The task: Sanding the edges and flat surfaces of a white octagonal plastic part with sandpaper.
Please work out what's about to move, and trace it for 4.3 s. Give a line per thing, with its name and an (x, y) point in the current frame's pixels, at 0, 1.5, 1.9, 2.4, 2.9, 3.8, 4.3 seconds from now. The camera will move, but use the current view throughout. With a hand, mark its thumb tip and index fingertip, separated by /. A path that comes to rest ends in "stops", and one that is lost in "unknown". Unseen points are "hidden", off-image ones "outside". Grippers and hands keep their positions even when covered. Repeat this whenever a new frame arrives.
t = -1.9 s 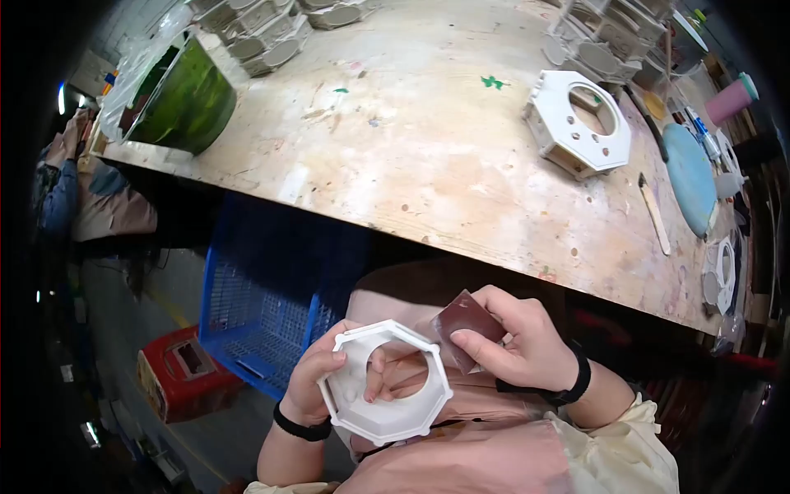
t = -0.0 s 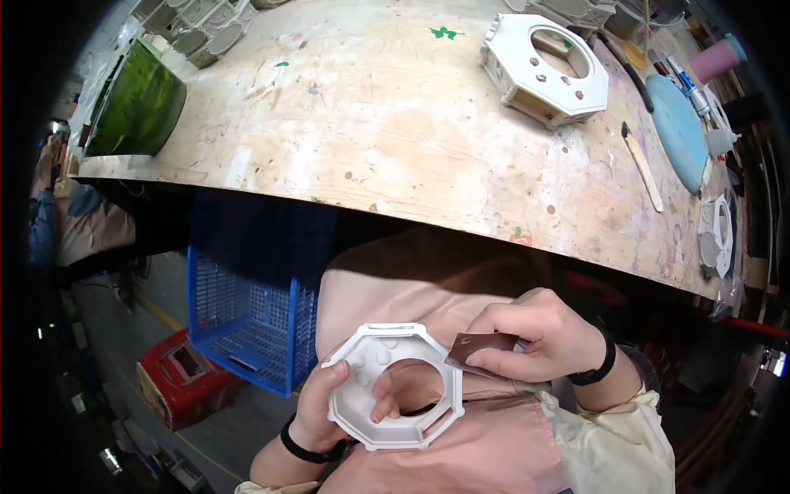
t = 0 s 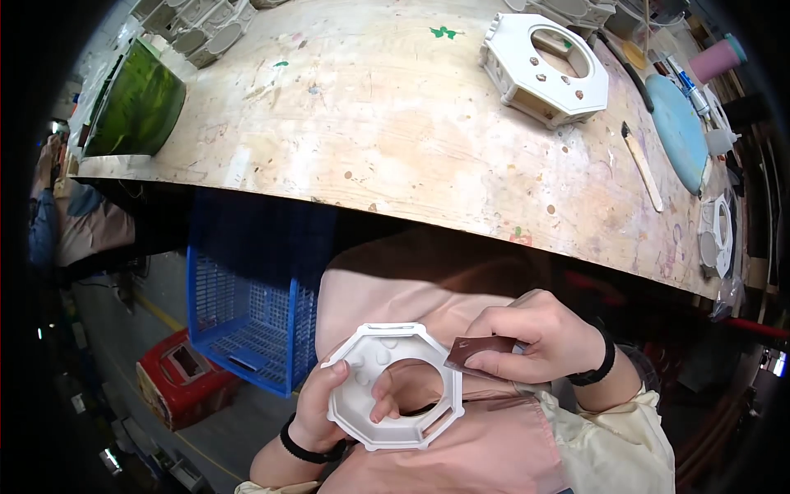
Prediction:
white octagonal plastic part: (394, 387) (399, 387) (400, 389) (402, 389) (404, 387) (404, 390) (393, 332)
folded reddish-brown sandpaper: (479, 353) (488, 336) (467, 359) (484, 324) (471, 358) (492, 328) (543, 258)
left hand: (338, 361)/(389, 338) (341, 363)/(396, 342) (343, 367)/(395, 345) (347, 366)/(398, 344) (350, 367)/(398, 346) (347, 370)/(397, 347) (314, 333)/(374, 279)
right hand: (477, 363)/(468, 341) (484, 351)/(480, 330) (465, 369)/(464, 356) (476, 330)/(474, 309) (471, 367)/(468, 349) (483, 323)/(487, 304) (524, 278)/(530, 246)

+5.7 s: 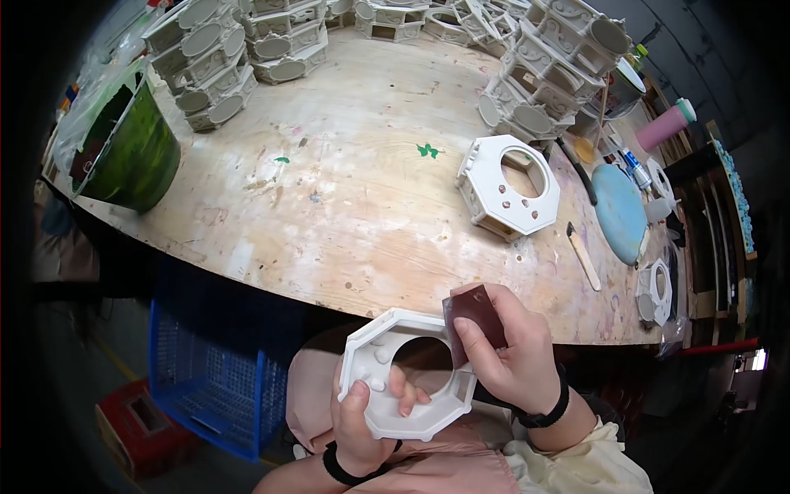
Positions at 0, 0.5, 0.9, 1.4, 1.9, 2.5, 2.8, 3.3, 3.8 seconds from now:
white octagonal plastic part: (406, 374) (406, 373) (408, 371) (407, 373) (356, 426) (353, 427) (348, 424) (347, 419) (350, 413)
folded reddish-brown sandpaper: (474, 320) (470, 318) (493, 300) (493, 293) (458, 383) (458, 383) (454, 390) (476, 359) (429, 418)
left hand: (355, 379)/(384, 349) (355, 379)/(382, 351) (353, 375)/(384, 346) (341, 373)/(383, 347) (297, 432)/(334, 388) (280, 418)/(333, 387) (282, 423)/(325, 384) (292, 428)/(318, 383) (346, 459)/(320, 392)
right hand: (462, 324)/(465, 295) (456, 321)/(458, 287) (480, 302)/(483, 279) (478, 303)/(486, 279) (446, 399)/(447, 378) (446, 394)/(447, 380) (443, 402)/(440, 386) (464, 371)/(468, 350) (424, 425)/(418, 418)

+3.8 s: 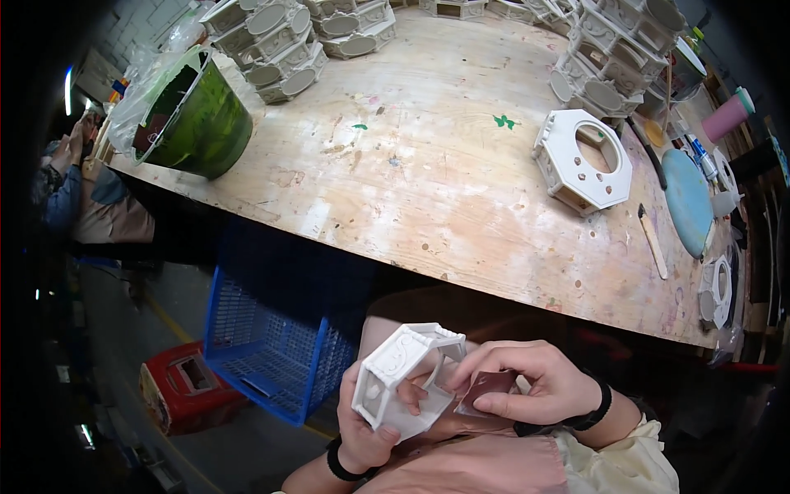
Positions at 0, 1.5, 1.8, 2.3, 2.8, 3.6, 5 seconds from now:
white octagonal plastic part: (407, 380) (417, 366) (417, 367) (429, 391) (434, 397) (449, 415) (444, 417)
folded reddish-brown sandpaper: (486, 393) (437, 435) (485, 391) (565, 295) (573, 259) stops
wooden-handled trimming knife: (653, 242) (653, 242) (653, 242) (653, 242) (654, 246) (536, 391) (481, 373)
left hand: (395, 427)/(380, 357) (431, 403)/(385, 334) (435, 396)/(384, 332) (379, 382)/(405, 331) (376, 381)/(414, 361) (406, 383)/(442, 356) (407, 368)/(441, 353)
right hand: (480, 399)/(475, 391) (449, 432)/(444, 426) (445, 437)/(445, 427) (554, 298)/(560, 271) (650, 266)/(660, 239) (547, 382)/(548, 366) (459, 392)/(464, 352)

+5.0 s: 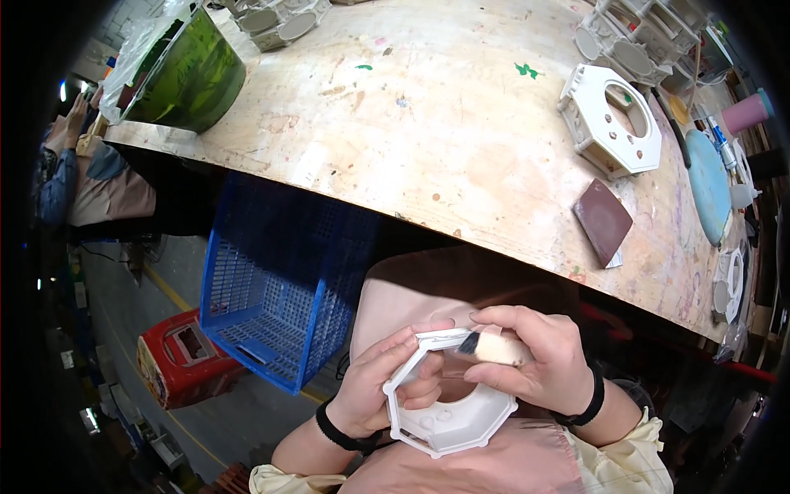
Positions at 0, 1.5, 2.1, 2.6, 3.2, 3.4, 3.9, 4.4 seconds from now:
white octagonal plastic part: (449, 395) (407, 399) (442, 393) (424, 404) (422, 411) (423, 413) (425, 413) (430, 414)
wooden-handled trimming knife: (496, 348) (465, 354) (501, 306) (487, 341) (480, 365) (480, 368) (482, 373) (485, 378)
left hand: (409, 338)/(448, 321) (396, 355)/(417, 332) (419, 334)/(445, 325) (406, 363)/(427, 343) (404, 373)/(427, 349) (405, 372)/(427, 350) (413, 372)/(434, 354) (419, 375)/(440, 357)
right hand: (469, 369)/(477, 323) (469, 366)/(481, 359) (506, 301)/(506, 309) (489, 343)/(495, 340) (482, 374)/(495, 374) (482, 377)/(494, 374) unknown

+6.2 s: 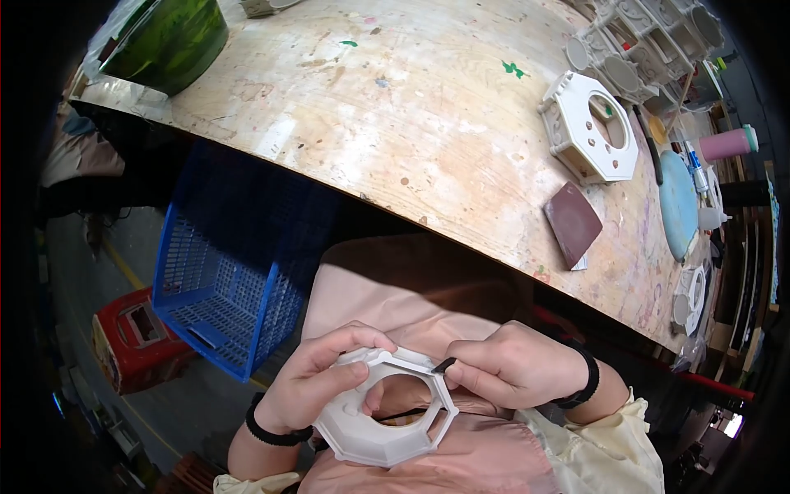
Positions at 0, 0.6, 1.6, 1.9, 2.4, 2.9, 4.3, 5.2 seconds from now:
white octagonal plastic part: (386, 406) (387, 407) (387, 406) (387, 403) (358, 387) (375, 377) (411, 384) (408, 381)
folded reddish-brown sandpaper: (573, 225) (573, 225) (573, 225) (573, 225) (573, 225) (577, 258) (455, 312) (454, 321)
wooden-handled trimming knife: (449, 364) (447, 365) (451, 366) (460, 365) (633, 243) stops
left hand: (368, 367)/(393, 347) (369, 367)/(394, 347) (368, 367)/(394, 350) (367, 364)/(393, 345) (312, 341)/(340, 324) (320, 328)/(351, 308) (367, 359)/(379, 329) (362, 359)/(374, 329)
right hand: (453, 379)/(460, 380) (452, 379)/(458, 376) (455, 374)/(459, 379) (467, 379)/(474, 378) (632, 245)/(636, 226) (565, 277)/(583, 257) (441, 324)/(447, 293) (444, 335)/(447, 308)

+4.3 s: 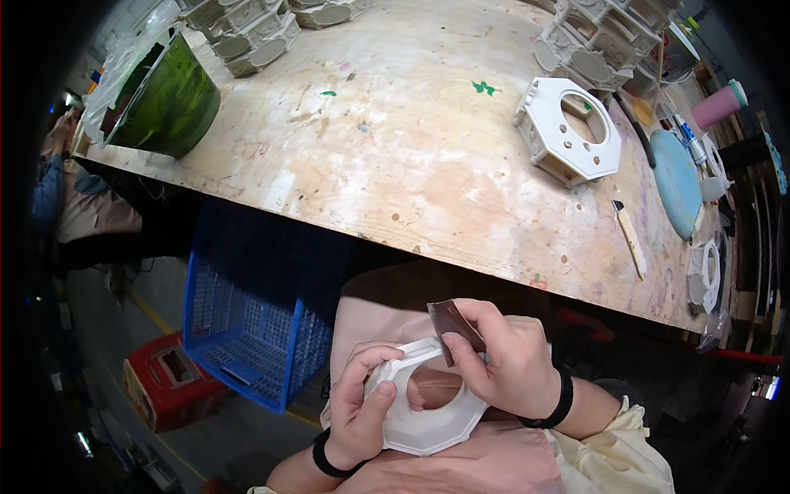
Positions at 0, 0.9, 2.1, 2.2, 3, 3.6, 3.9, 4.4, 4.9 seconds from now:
white octagonal plastic part: (426, 398) (424, 395) (419, 397) (420, 399) (416, 395) (408, 389) (404, 385) (380, 355) (376, 351)
folded reddish-brown sandpaper: (456, 329) (455, 336) (460, 334) (465, 325) (471, 329) (456, 323) (445, 326) (461, 340) (435, 366)
left hand: (384, 378)/(393, 351) (379, 379)/(389, 351) (376, 383)/(390, 356) (376, 384)/(391, 357) (368, 380)/(382, 352) (373, 382)/(379, 349) (375, 384)/(376, 347) (390, 390)/(349, 331) (409, 394)/(356, 321)
right hand: (448, 340)/(449, 312) (452, 350)/(450, 325) (454, 349)/(452, 321) (458, 341)/(458, 311) (461, 349)/(458, 316) (455, 345)/(449, 306) (448, 340)/(442, 303) (458, 358)/(458, 333) (437, 374)/(430, 359)

